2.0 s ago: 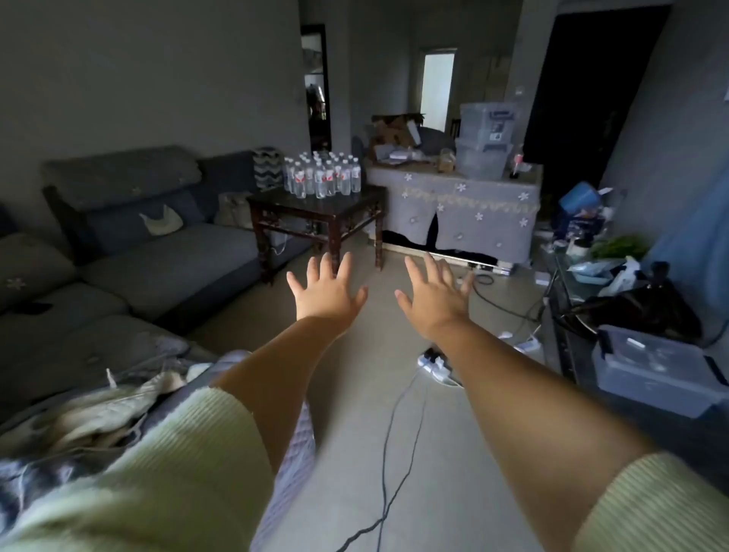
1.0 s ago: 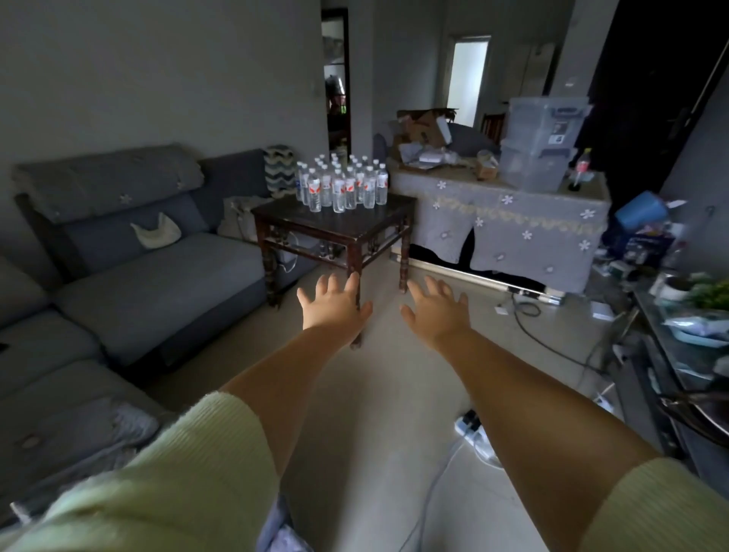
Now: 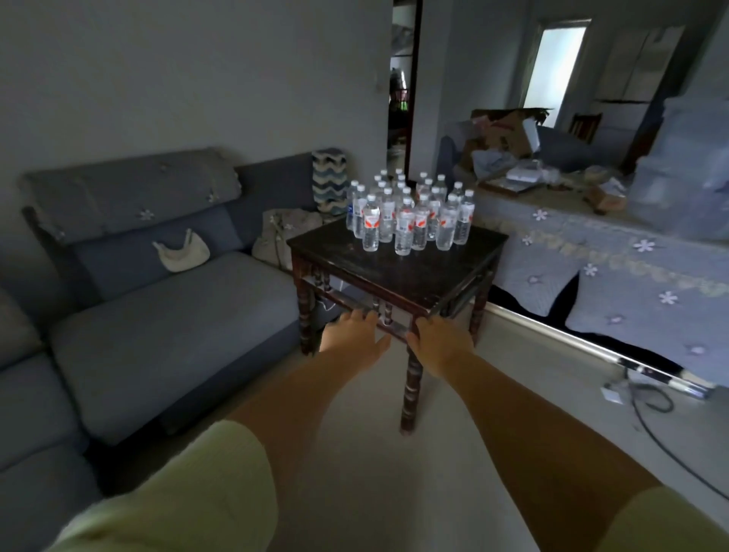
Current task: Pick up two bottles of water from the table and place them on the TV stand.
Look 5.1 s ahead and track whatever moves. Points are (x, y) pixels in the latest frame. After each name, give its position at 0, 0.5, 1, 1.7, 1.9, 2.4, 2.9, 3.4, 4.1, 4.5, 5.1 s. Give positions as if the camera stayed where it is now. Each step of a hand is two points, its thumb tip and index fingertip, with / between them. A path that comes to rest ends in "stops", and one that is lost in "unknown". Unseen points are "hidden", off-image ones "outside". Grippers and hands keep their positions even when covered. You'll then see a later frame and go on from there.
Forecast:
clear water bottle with red label: (371, 224) (371, 224) (371, 224) (372, 225) (374, 228) (383, 230) (414, 219) (458, 230) (392, 364) (336, 499) outside
clear water bottle with red label: (404, 229) (404, 229) (404, 229) (406, 226) (407, 228) (404, 229) (442, 227) (469, 249) (328, 418) (223, 550) outside
left hand: (386, 334)/(372, 314) (362, 267)/(352, 260) (364, 233)/(356, 225) (375, 232)/(369, 224) (380, 234)/(370, 224) (386, 234)/(378, 229) (412, 223)/(413, 217) (446, 232)/(455, 225) (359, 364)/(399, 359) (294, 485)/(357, 504) outside
right hand: (408, 329)/(420, 327) (384, 269)/(396, 271) (390, 234)/(400, 237) (391, 232)/(410, 230) (392, 232)/(412, 228) (393, 235)/(408, 228) (428, 228)/(446, 229) (458, 246)/(478, 254) (346, 404)/(328, 445) (267, 522)/outside outside

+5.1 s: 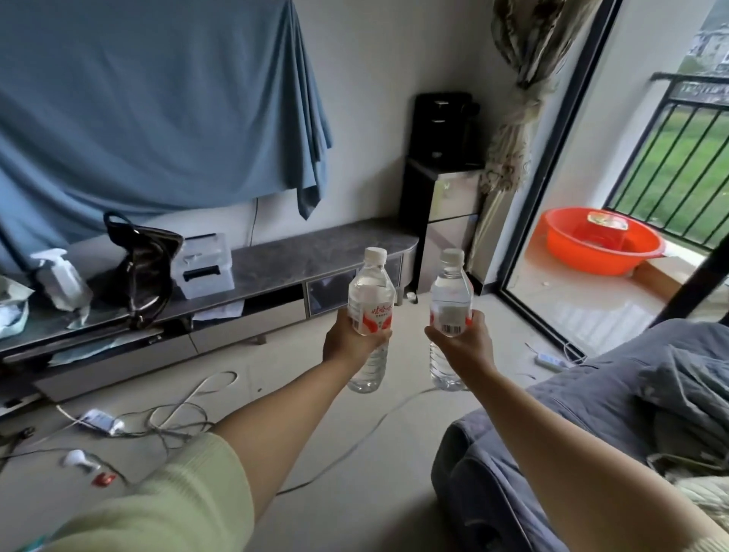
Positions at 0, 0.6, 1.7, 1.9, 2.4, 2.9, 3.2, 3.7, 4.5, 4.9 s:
clear water bottle with red label: (369, 318) (376, 228) (361, 173) (365, 173) (371, 184) (374, 198) (378, 201) (378, 203) (379, 195) (379, 195)
clear water bottle with red label: (450, 318) (426, 227) (395, 168) (398, 170) (393, 183) (390, 201) (391, 201) (391, 205) (390, 193) (390, 193)
left hand: (393, 328)/(367, 315) (393, 237)/(377, 233) (370, 179)/(360, 179) (372, 179)/(362, 179) (376, 190)/(369, 188) (381, 202)/(372, 200) (384, 206)/(376, 203) (381, 211)/(369, 205) (375, 140)/(369, 131) (357, 132)/(347, 122)
right hand: (426, 330)/(455, 318) (411, 238)/(430, 232) (388, 176)/(399, 175) (391, 177)/(401, 175) (387, 189)/(394, 187) (384, 207)/(391, 204) (383, 209)/(388, 205) (388, 213)/(399, 208) (389, 142)/(392, 141) (369, 132)/(369, 129)

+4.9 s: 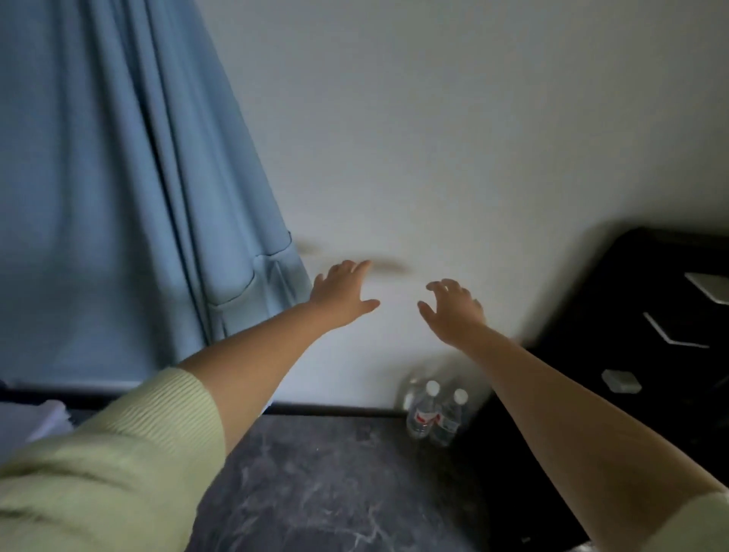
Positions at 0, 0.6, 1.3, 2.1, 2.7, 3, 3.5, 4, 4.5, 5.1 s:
left hand: (378, 298)/(367, 258) (47, 437)/(7, 387) unknown
right hand: (420, 301)/(429, 284) (63, 412)/(77, 367) unknown

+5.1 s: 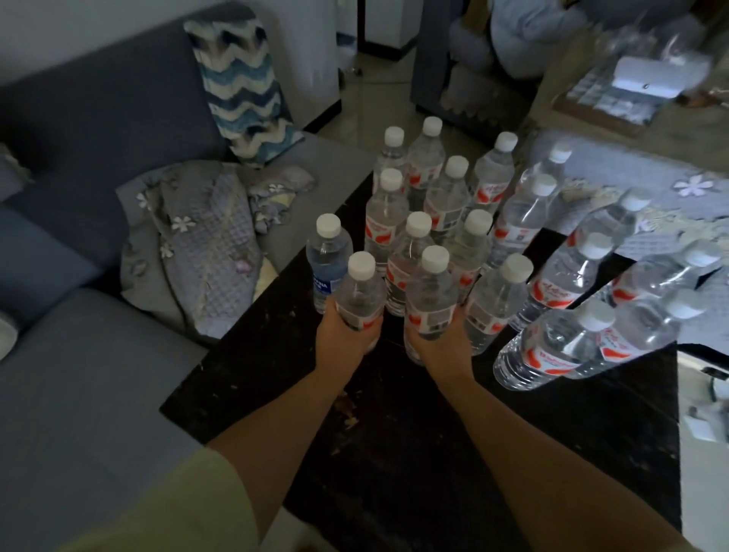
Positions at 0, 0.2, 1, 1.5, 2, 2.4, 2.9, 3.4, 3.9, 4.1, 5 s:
clear water bottle with red label: (360, 303) (360, 316) outside hidden hidden hidden hidden hidden hidden hidden hidden
clear water bottle with red label: (431, 304) (421, 318) outside hidden hidden hidden hidden hidden hidden hidden hidden
left hand: (383, 316)/(350, 289) (381, 331)/(347, 298) outside/(548, 524) unknown
right hand: (403, 325)/(433, 297) (401, 338)/(428, 310) outside unknown

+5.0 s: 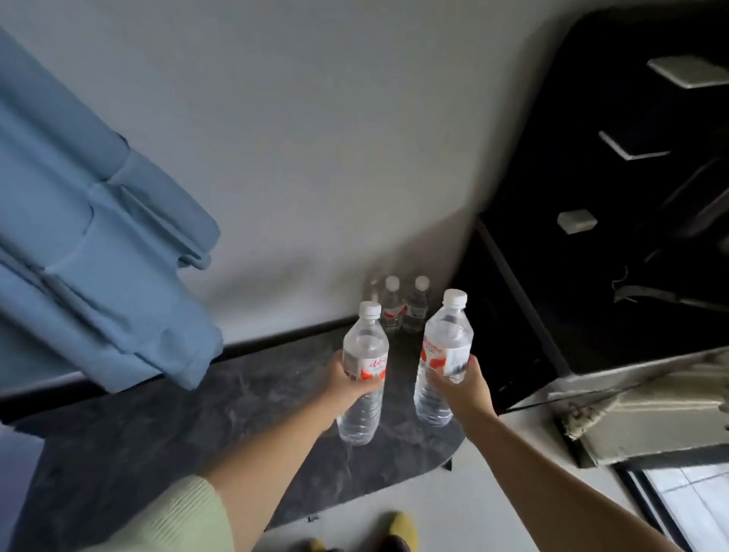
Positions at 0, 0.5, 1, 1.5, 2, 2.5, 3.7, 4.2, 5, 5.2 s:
clear water bottle with red label: (363, 371) (363, 321) (370, 311) (364, 317) (363, 318) (363, 318) hidden hidden hidden hidden
clear water bottle with red label: (443, 357) (412, 328) (409, 328) (413, 336) (405, 334) (405, 334) hidden hidden hidden hidden
left hand: (387, 381)/(363, 357) (376, 333)/(361, 316) (378, 324)/(366, 305) (370, 330)/(353, 309) (368, 298)/(349, 276) (360, 234)/(344, 225) outside unknown
right hand: (423, 371)/(446, 358) (395, 341)/(418, 332) (394, 336)/(418, 329) (396, 348)/(416, 348) (411, 318)/(448, 306) (393, 265)/(408, 259) outside unknown

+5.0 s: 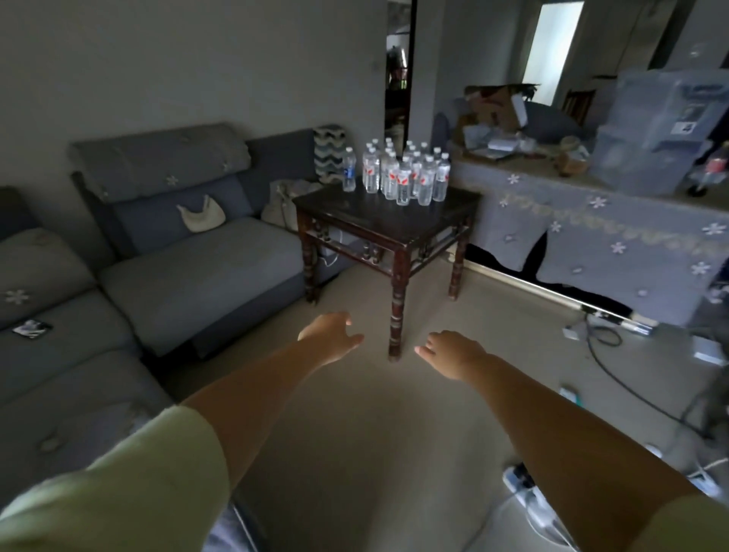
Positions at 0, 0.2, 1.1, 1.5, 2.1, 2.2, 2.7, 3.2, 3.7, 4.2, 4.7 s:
clear water bottle with blue label: (349, 171) (349, 171) (349, 171) (349, 171) (349, 171) (349, 171) (349, 171) (350, 172) (350, 176) (356, 181) (373, 179)
clear water bottle with red label: (371, 174) (371, 174) (371, 174) (371, 174) (371, 174) (371, 174) (371, 174) (374, 176) (368, 176) (376, 181) (397, 188)
left hand: (362, 334)/(349, 321) (341, 309)/(330, 298) (341, 221)/(333, 218) (330, 192)/(325, 191) (340, 177)/(334, 176) (341, 175)/(336, 175) (348, 180)/(340, 176) (355, 177)/(349, 174) (354, 180)/(350, 177) (361, 185)/(357, 182) (377, 187)/(379, 182)
right hand: (417, 346)/(430, 349) (392, 319)/(410, 328) (376, 227)/(385, 233) (359, 194)/(368, 200) (364, 175)/(372, 181) (366, 172)/(373, 177) (364, 171)/(371, 168) (365, 179)/(377, 177) (361, 178)/(370, 175) (367, 182)/(378, 181) (386, 189)/(400, 189)

